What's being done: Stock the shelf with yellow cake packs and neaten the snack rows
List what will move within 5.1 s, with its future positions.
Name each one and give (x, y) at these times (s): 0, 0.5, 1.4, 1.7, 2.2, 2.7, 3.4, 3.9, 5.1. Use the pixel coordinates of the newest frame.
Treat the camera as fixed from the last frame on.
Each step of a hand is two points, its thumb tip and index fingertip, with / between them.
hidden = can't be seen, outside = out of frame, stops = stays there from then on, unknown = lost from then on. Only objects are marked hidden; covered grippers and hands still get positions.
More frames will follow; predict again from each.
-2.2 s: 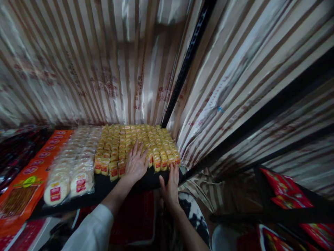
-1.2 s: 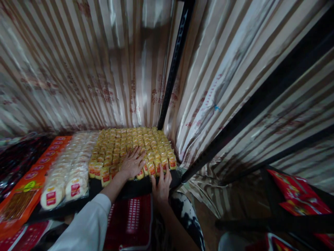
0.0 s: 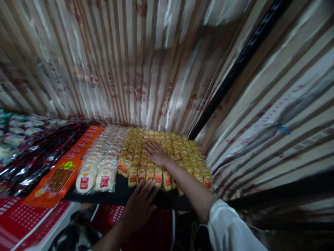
rows of yellow cake packs: (162, 158) (159, 159) (158, 157) (158, 156) (160, 156) (158, 157) (159, 158) (158, 158) (152, 155)
left hand: (155, 205)/(159, 189) (154, 205)/(157, 188) (141, 196)/(144, 180) (142, 196)/(145, 181) (142, 194)/(145, 180) (142, 194)/(145, 179) (139, 192)/(145, 178) (139, 191)/(146, 179) (128, 181)/(132, 171)
right hand: (144, 151)/(144, 144) (143, 154)/(142, 146) (123, 154)/(123, 146) unknown

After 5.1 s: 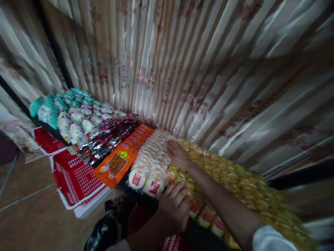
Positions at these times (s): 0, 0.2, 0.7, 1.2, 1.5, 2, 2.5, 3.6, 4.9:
rows of yellow cake packs: (225, 192) (224, 191) (230, 196) (231, 195) (231, 193) (230, 193) (231, 192) (231, 195) (231, 196)
left hand: (188, 209)/(192, 197) (180, 198)/(182, 186) (200, 219)/(204, 201) (206, 224)/(210, 205) (207, 224)/(211, 205) (209, 226)/(214, 208) (210, 228)/(215, 208) (220, 241)/(227, 221) (219, 239)/(224, 221)
right hand: (166, 150)/(166, 144) (165, 153)/(165, 147) (183, 158)/(183, 151) (182, 159)/(182, 151) (182, 160)/(182, 152) (185, 160)/(184, 153) (187, 158)/(186, 151) (192, 163)/(191, 155) (192, 162)/(191, 155)

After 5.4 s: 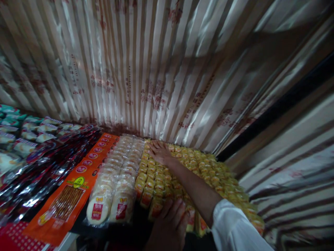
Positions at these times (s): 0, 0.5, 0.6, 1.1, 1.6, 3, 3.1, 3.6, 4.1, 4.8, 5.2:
left hand: (186, 230)/(191, 213) (185, 231)/(190, 215) (184, 230)/(191, 215) (183, 228)/(193, 216) (184, 230)/(193, 217) (185, 233)/(191, 216) (184, 232)/(190, 216) (186, 234)/(191, 216) (184, 232)/(189, 217) (168, 242)/(174, 221) (169, 239)/(175, 219)
right hand: (148, 150)/(148, 143) (153, 147)/(155, 142) (155, 148)/(156, 143) (160, 149)/(161, 142) (175, 155)/(176, 149) (149, 143)/(150, 138) (148, 145)/(148, 139) (149, 146)/(149, 141) (146, 164)/(143, 153) (140, 191)/(134, 177) (141, 192)/(134, 176)

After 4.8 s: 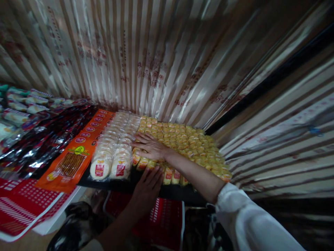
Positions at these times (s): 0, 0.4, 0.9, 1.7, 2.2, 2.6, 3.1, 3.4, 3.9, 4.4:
rows of yellow cake packs: (177, 151) (179, 151) (178, 152) (179, 156) (184, 156) stops
left hand: (160, 189)/(165, 176) (161, 187)/(166, 175) (161, 186)/(166, 175) (182, 206)/(186, 193) (199, 167)/(202, 155) (208, 154)/(199, 145) (220, 160)/(212, 150) (223, 165)/(215, 153) (232, 166)/(220, 153) (200, 144)/(194, 137)
right hand: (138, 155)/(132, 145) (139, 155)/(132, 144) (160, 148)/(156, 140) (184, 157)/(180, 146) (208, 187)/(231, 186) (203, 184)/(222, 180) (214, 188)/(232, 184) (219, 181)/(237, 180) (217, 180)/(234, 178) (218, 180)/(238, 179)

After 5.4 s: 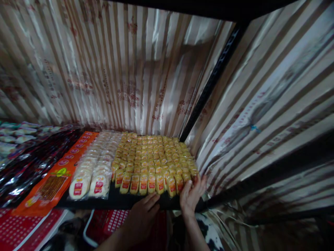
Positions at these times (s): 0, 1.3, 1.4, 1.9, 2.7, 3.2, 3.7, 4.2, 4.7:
rows of yellow cake packs: (152, 162) (151, 160) (150, 160) (151, 159) (150, 159) (152, 159) (154, 159) (151, 159) (146, 157)
left hand: (152, 215)/(160, 207) (140, 203)/(147, 197) (136, 201)/(144, 195) (126, 193)/(134, 187) (127, 192)/(134, 187) (128, 191)/(134, 186) (134, 195)/(137, 190) (131, 194)/(136, 187) (127, 192)/(134, 188)
right hand: (189, 181)/(199, 171) (136, 144)/(138, 139) (133, 143)/(135, 138) (126, 141)/(129, 138) (125, 136)/(128, 133) (126, 136)/(129, 134) (122, 134)/(125, 131) (119, 137)/(120, 134) (112, 169)/(110, 164)

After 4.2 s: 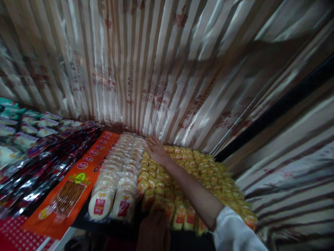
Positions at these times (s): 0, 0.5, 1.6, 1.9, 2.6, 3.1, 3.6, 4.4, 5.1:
rows of yellow cake packs: (189, 184) (188, 184) (184, 190) (183, 189) (182, 186) (184, 187) (185, 188) stops
left hand: (162, 229)/(170, 221) (160, 229)/(169, 224) (143, 234)/(151, 222) (142, 240)/(151, 221) (150, 229)/(156, 217) (153, 234)/(157, 216) (149, 229)/(157, 216) (157, 236)/(163, 222) outside/(189, 250)
right hand: (145, 146)/(145, 141) (144, 193)/(139, 182) (145, 195)/(146, 186) (141, 189)/(143, 182) (163, 215)/(157, 205) (162, 243)/(155, 225) (169, 245)/(162, 221) outside/(186, 226) outside/(198, 228)

